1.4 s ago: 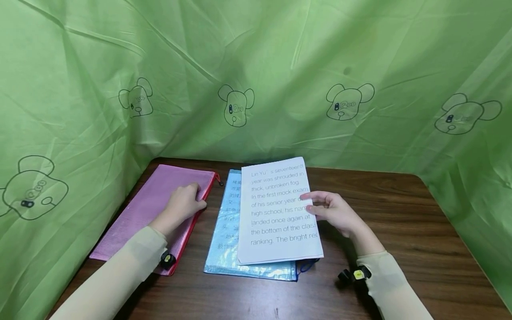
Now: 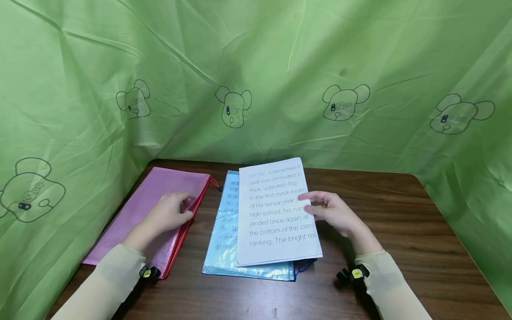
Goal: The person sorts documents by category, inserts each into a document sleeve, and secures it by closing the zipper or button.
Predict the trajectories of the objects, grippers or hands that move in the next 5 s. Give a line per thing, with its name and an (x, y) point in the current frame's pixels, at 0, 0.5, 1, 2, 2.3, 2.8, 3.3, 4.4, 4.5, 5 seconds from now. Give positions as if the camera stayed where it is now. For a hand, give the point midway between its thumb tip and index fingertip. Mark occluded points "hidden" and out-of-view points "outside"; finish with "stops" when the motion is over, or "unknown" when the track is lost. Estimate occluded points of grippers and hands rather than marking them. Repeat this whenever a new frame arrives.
white printed paper sheets: (276, 212) (276, 211) (275, 212) (266, 223) (269, 222) (262, 223) (246, 215) (226, 214) (220, 215) (204, 216)
pink mesh zipper document sleeve: (152, 220) (152, 219) (153, 220) (171, 218) (172, 218) (175, 219) (178, 220) stops
left hand: (190, 206) (184, 216) (183, 213) (201, 202) (202, 202) (207, 205) (209, 206) (208, 205) (208, 205) (213, 205)
right hand: (302, 205) (302, 205) (301, 205) (291, 206) (295, 204) (286, 206) (269, 197) (247, 201) (240, 204) (225, 207)

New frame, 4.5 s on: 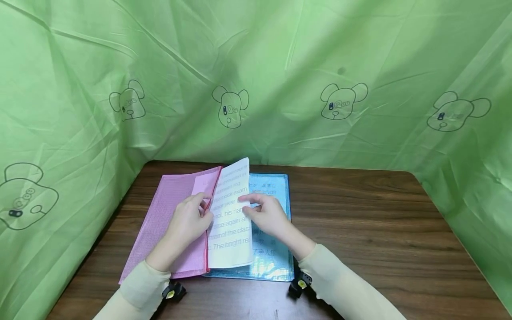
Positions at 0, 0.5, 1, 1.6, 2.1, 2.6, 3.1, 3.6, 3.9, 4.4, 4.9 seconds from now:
white printed paper sheets: (218, 217) (203, 218) (201, 219) (186, 220) (187, 220) (189, 220) (189, 222) (189, 223) stops
pink mesh zipper document sleeve: (176, 223) (180, 223) (179, 222) (185, 221) (187, 221) (188, 220) (188, 222) (189, 223) (191, 226) stops
left hand: (206, 207) (211, 207) (209, 206) (214, 206) (214, 206) (213, 205) (216, 208) (219, 212) (221, 208) (223, 169) (231, 172)
right hand: (239, 206) (224, 208) (228, 206) (215, 207) (216, 207) (228, 194) (237, 172) (239, 172) stops

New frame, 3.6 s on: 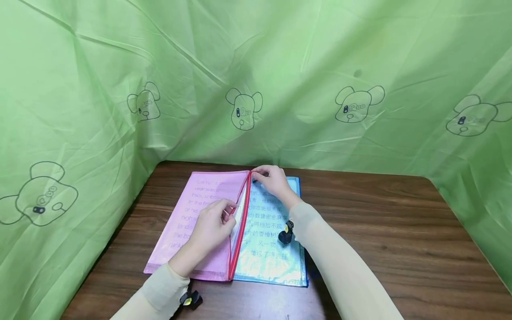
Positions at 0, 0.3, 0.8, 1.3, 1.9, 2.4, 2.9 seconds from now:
left hand: (231, 214) (233, 209) (235, 171) (242, 174) (236, 172) (208, 153) (188, 156)
right hand: (251, 173) (251, 175) (253, 179) (252, 177) (246, 183) (239, 221) (254, 242)

